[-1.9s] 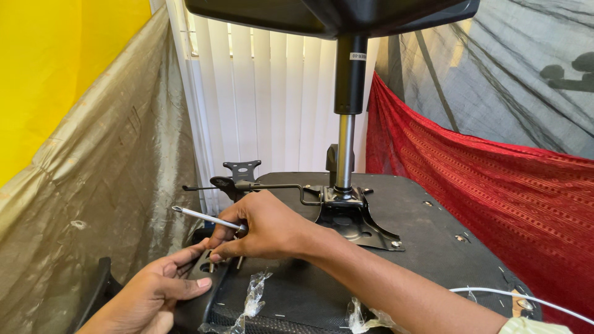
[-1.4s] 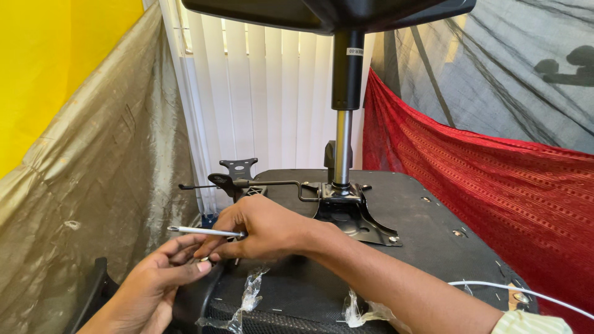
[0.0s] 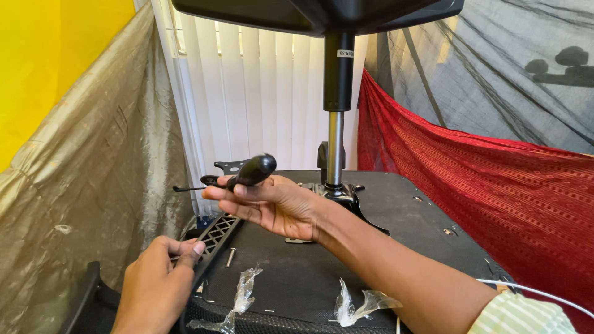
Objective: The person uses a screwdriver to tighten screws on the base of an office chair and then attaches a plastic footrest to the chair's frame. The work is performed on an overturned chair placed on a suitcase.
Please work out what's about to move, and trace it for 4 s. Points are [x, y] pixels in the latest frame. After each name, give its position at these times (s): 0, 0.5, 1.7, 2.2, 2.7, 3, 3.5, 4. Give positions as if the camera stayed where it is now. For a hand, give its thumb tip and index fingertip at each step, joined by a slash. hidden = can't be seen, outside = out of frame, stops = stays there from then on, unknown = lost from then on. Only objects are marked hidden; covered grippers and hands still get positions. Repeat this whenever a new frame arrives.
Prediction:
black-handled screwdriver: [243, 178] [272, 176] [226, 221] [238, 200] [240, 210] [238, 207] [252, 186] [222, 219]
black plastic lattice bracket: [213, 237] [216, 234] [193, 257] [175, 221] [186, 234] [184, 243] [203, 223] [183, 242]
silver bolt: hidden hidden [194, 248] [202, 230] [214, 239] [203, 238] [185, 224] hidden
left hand: [197, 245]/[186, 257] [205, 251]/[192, 256] [183, 251]/[183, 237] [159, 240]/[159, 244] [183, 261]/[182, 224] [202, 253]/[200, 239] [186, 234]/[198, 240] [200, 249]/[203, 230]
right hand: [238, 190]/[222, 184] [242, 173]/[231, 172] [202, 243]/[196, 228] [206, 223]/[204, 213] [215, 234]/[211, 224] [210, 231]/[207, 218] [208, 199]/[212, 191] [194, 245]/[195, 233]

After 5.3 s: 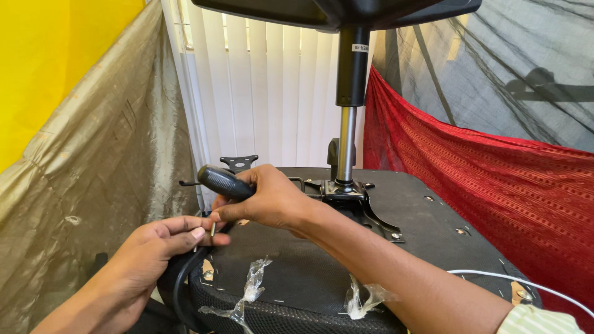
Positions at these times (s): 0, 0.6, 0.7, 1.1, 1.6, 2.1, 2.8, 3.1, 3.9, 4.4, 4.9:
black-handled screwdriver: [245, 193] [254, 189] [256, 185] [231, 191] [233, 194] [247, 202] [237, 194] [218, 192] [215, 195] [208, 194] [203, 191]
black plastic lattice bracket: [200, 243] [207, 230] [204, 231] [203, 231] [203, 233] [203, 233] [203, 233] [203, 233] [206, 231] [212, 229] [212, 227]
silver bolt: [213, 228] [181, 226] [174, 229] [177, 224] hidden hidden hidden hidden hidden hidden hidden
left hand: [197, 228]/[210, 229] [173, 237]/[194, 223] [171, 238]/[187, 227] [175, 229]/[175, 236] [134, 234]/[130, 240] [144, 240]/[145, 238] [152, 251]/[166, 241] [158, 246]/[171, 243] [201, 258]/[206, 254] [206, 261]/[205, 260] [205, 263]/[207, 259]
right hand: [219, 222]/[220, 214] [228, 170]/[222, 171] [246, 151]/[232, 153] [223, 162]/[232, 156] [224, 166]/[234, 162] [243, 171]/[249, 178] [237, 171]/[253, 138] [214, 174]/[230, 108] [203, 180]/[219, 100] [196, 179]/[204, 104] [188, 161]/[189, 105]

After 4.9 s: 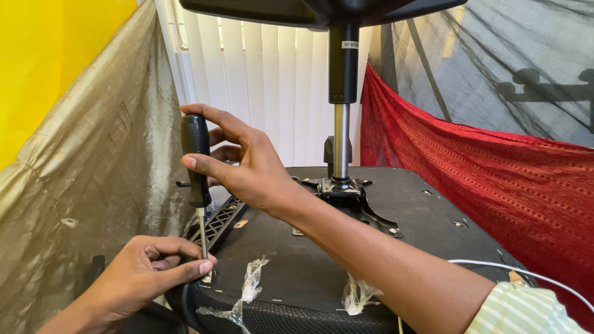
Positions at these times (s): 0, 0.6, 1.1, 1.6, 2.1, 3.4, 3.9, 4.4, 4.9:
right hand: [184, 163]/[183, 108] [154, 152]/[161, 114] [185, 145]/[177, 105] [189, 152]/[178, 103] [172, 147]/[165, 103] [167, 161]/[161, 113] [168, 148]/[162, 113] [167, 146]/[154, 108] [158, 153]/[164, 112]

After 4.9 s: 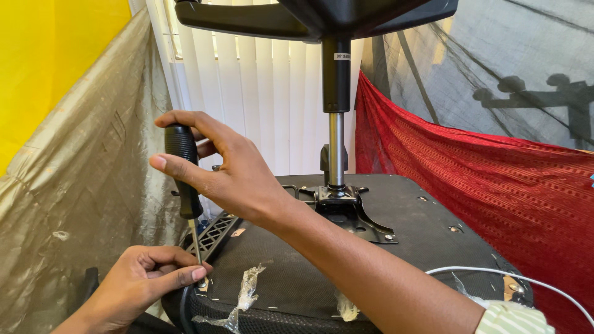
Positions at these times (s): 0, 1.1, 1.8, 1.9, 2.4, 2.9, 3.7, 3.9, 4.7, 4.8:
right hand: [151, 166]/[157, 124] [141, 162]/[145, 123] [157, 164]/[139, 124] [146, 167]/[138, 129] [151, 154]/[146, 121] [148, 160]/[173, 114] [171, 152]/[154, 115] [167, 156]/[146, 119] [157, 150]/[163, 115] [156, 147]/[157, 116]

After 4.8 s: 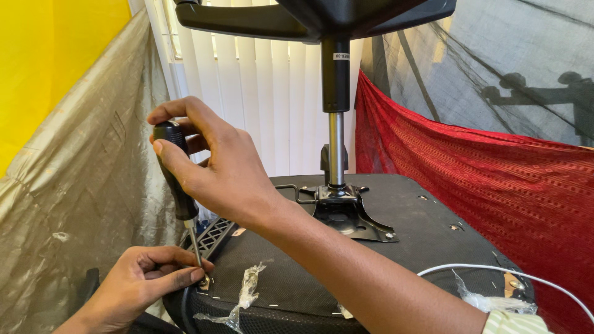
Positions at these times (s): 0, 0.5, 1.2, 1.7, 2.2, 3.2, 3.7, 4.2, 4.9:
right hand: [154, 147]/[155, 116] [148, 171]/[144, 117] [149, 153]/[151, 119] [159, 154]/[148, 119] [153, 145]/[147, 113] [149, 150]/[134, 117] [142, 150]/[156, 114] [144, 155]/[152, 117] [125, 163]/[138, 119]

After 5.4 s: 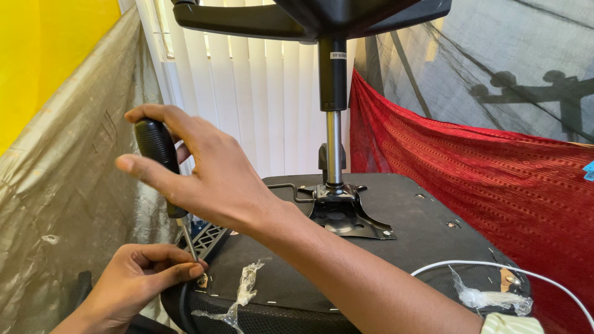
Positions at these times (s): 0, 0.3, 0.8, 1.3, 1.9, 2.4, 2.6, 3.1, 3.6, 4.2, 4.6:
black-handled screwdriver: [174, 201] [177, 200] [175, 199] [171, 200] [185, 198] [180, 199] [183, 196] [217, 181] [259, 221] [264, 236] [265, 237]
left hand: [195, 265]/[194, 266] [196, 268]/[200, 260] [195, 266]/[197, 263] [195, 268]/[199, 264] [195, 269]/[197, 266] [181, 274]/[199, 267] [181, 275]/[199, 268] [196, 268]/[203, 265] [204, 277]/[206, 267] [199, 283]/[206, 267] [205, 282]/[202, 265]
right hand: [135, 169]/[136, 119] [143, 154]/[130, 111] [144, 143]/[126, 105] [130, 146]/[114, 112] [145, 156]/[149, 120] [141, 165]/[142, 122] [158, 150]/[140, 102] [224, 113]/[220, 96] [245, 188]/[244, 199] [236, 205]/[236, 217] [237, 205]/[235, 218]

